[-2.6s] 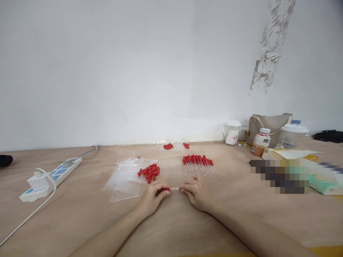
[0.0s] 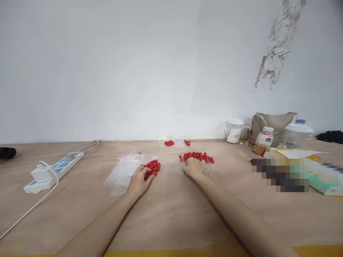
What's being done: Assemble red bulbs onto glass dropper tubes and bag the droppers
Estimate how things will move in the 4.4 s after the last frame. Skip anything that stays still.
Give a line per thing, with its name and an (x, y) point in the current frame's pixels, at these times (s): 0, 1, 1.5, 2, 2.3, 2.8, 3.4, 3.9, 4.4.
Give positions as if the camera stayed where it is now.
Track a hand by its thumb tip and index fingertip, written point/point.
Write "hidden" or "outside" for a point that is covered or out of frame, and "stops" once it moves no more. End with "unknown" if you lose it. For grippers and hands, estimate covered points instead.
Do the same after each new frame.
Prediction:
red rubber bulb: (148, 173) (161, 182) (165, 181) (166, 181) (167, 184) (169, 188) (167, 191) (170, 182) (185, 155)
glass dropper tube: hidden (185, 165) (177, 180) (177, 181) (178, 184) (178, 187) (177, 190) (179, 186) (189, 162)
left hand: (153, 174)/(152, 174) (164, 184)/(161, 184) (166, 182)/(169, 183) (168, 182)/(170, 184) (169, 184)/(170, 189) (171, 187)/(172, 191) (173, 192)/(173, 194) (165, 184)/(166, 175) (156, 177)/(157, 171)
right hand: (187, 164)/(187, 167) (191, 170)/(190, 171) (189, 182)/(181, 181) (186, 184)/(179, 182) (185, 185)/(179, 185) (185, 187)/(182, 189) (182, 189)/(184, 197) (184, 186)/(185, 190) (189, 161)/(190, 167)

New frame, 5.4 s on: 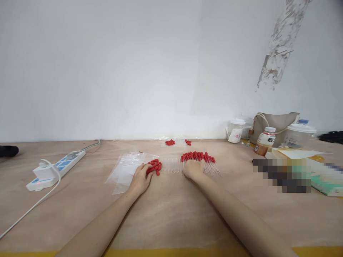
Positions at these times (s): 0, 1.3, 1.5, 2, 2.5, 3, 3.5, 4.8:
red rubber bulb: (150, 171) (170, 184) (171, 187) (170, 191) (170, 189) (188, 158) hidden hidden
glass dropper tube: hidden (180, 184) (180, 187) (180, 190) (179, 189) (194, 166) hidden hidden
left hand: (151, 172)/(154, 167) (172, 186)/(174, 187) (172, 189)/(175, 192) (174, 192)/(175, 194) (174, 191)/(174, 193) (158, 175)/(160, 172) (157, 175)/(159, 172) (151, 175)/(154, 172)
right hand: (188, 167)/(187, 169) (187, 186)/(184, 189) (187, 186)/(184, 191) (187, 188)/(186, 194) (184, 187)/(185, 194) (195, 168)/(195, 174) (190, 161)/(191, 165) (181, 164)/(183, 168)

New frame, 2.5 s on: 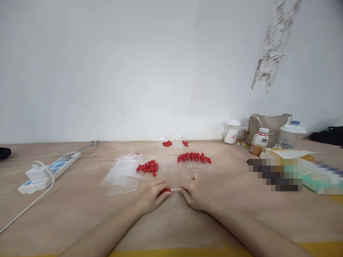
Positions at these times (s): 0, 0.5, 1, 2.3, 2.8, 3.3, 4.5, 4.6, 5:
red rubber bulb: (166, 190) (184, 159) hidden hidden hidden hidden hidden hidden hidden
glass dropper tube: (175, 189) (190, 167) hidden hidden hidden hidden hidden hidden hidden
red rubber bulb: hidden hidden hidden (148, 173) (165, 181) (167, 182) (168, 193) (168, 193) (165, 188)
glass dropper tube: hidden hidden hidden hidden (184, 174) (177, 182) (176, 192) (175, 192) (175, 189)
left hand: (170, 191)/(171, 193) (154, 176)/(157, 173) (153, 176)/(155, 173) (148, 176)/(151, 173) (163, 182)/(165, 185) (167, 183)/(170, 186) (173, 194)/(171, 199) (173, 194)/(171, 199) (170, 191)/(172, 190)
right hand: (180, 188)/(181, 194) (191, 169)/(192, 175) (186, 162)/(188, 166) (178, 165)/(180, 169) (192, 178)/(187, 176) (183, 184)/(180, 188) (180, 192)/(181, 198) (179, 192)/(180, 198) (180, 191)/(179, 194)

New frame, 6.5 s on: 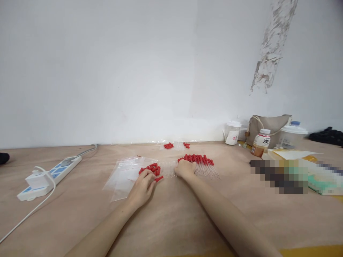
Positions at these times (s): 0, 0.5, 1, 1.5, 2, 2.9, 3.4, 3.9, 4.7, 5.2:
red rubber bulb: (159, 178) (161, 185) (168, 185) (169, 188) (171, 193) (171, 187) (181, 157) hidden hidden hidden
glass dropper tube: hidden (179, 162) (180, 183) (179, 188) (181, 191) (179, 188) (185, 164) hidden hidden hidden
red rubber bulb: hidden hidden hidden hidden hidden hidden hidden hidden (145, 172) (168, 186)
glass dropper tube: hidden hidden hidden hidden hidden hidden hidden hidden (181, 165) (180, 185)
left hand: (154, 181)/(156, 181) (163, 185)/(163, 187) (168, 186)/(172, 187) (170, 189)/(172, 192) (174, 195)/(175, 196) (171, 188)/(174, 185) (153, 175)/(155, 170) (153, 176)/(154, 172) (145, 172)/(150, 167) (168, 188)/(171, 180)
right hand: (178, 168)/(179, 168) (183, 167)/(183, 170) (192, 186)/(185, 187) (188, 190)/(183, 191) (189, 190)/(187, 193) (184, 189)/(185, 192) (185, 163)/(187, 168) (178, 165)/(181, 168) (182, 167)/(182, 167) (193, 186)/(184, 184)

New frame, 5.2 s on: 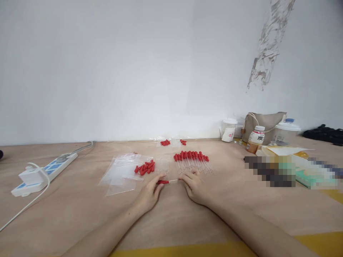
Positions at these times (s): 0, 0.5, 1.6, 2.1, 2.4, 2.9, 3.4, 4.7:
red rubber bulb: (163, 182) (165, 180) (166, 187) (164, 188) (165, 190) (164, 186) (182, 153) hidden
glass dropper tube: (175, 181) (175, 180) (176, 186) (174, 188) (174, 188) (174, 186) (186, 160) hidden
left hand: (162, 183)/(166, 175) (163, 182)/(166, 176) (167, 187)/(170, 192) (168, 189)/(168, 191) (169, 191)/(169, 193) (167, 189)/(168, 185) (145, 174)/(144, 168) (155, 183)/(159, 182)
right hand: (187, 181)/(179, 179) (185, 180)/(179, 179) (182, 184)/(177, 186) (180, 186)/(179, 191) (178, 187)/(178, 193) (179, 186)/(179, 189) (186, 160)/(187, 166) (171, 166)/(172, 167)

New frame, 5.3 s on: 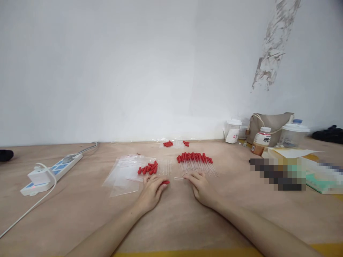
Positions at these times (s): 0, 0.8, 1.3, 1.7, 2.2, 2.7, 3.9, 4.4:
red rubber bulb: (165, 182) (169, 190) (170, 194) (169, 191) (194, 161) (193, 154) hidden hidden
glass dropper tube: (181, 178) (178, 189) (178, 192) (177, 189) (198, 167) (197, 162) hidden hidden
red rubber bulb: hidden hidden hidden hidden hidden hidden (145, 172) (167, 186)
left hand: (166, 184)/(170, 182) (172, 191)/(173, 194) (174, 196)/(174, 197) (173, 193)/(172, 193) (154, 178)/(150, 183) (150, 177)/(151, 173) (147, 172)/(147, 172) (165, 188)/(167, 184)
right hand: (194, 183)/(183, 179) (184, 188)/(180, 190) (184, 191)/(185, 197) (183, 188)/(182, 192) (197, 167)/(197, 173) (195, 160)/(196, 163) (178, 167)/(180, 169) (195, 177)/(190, 173)

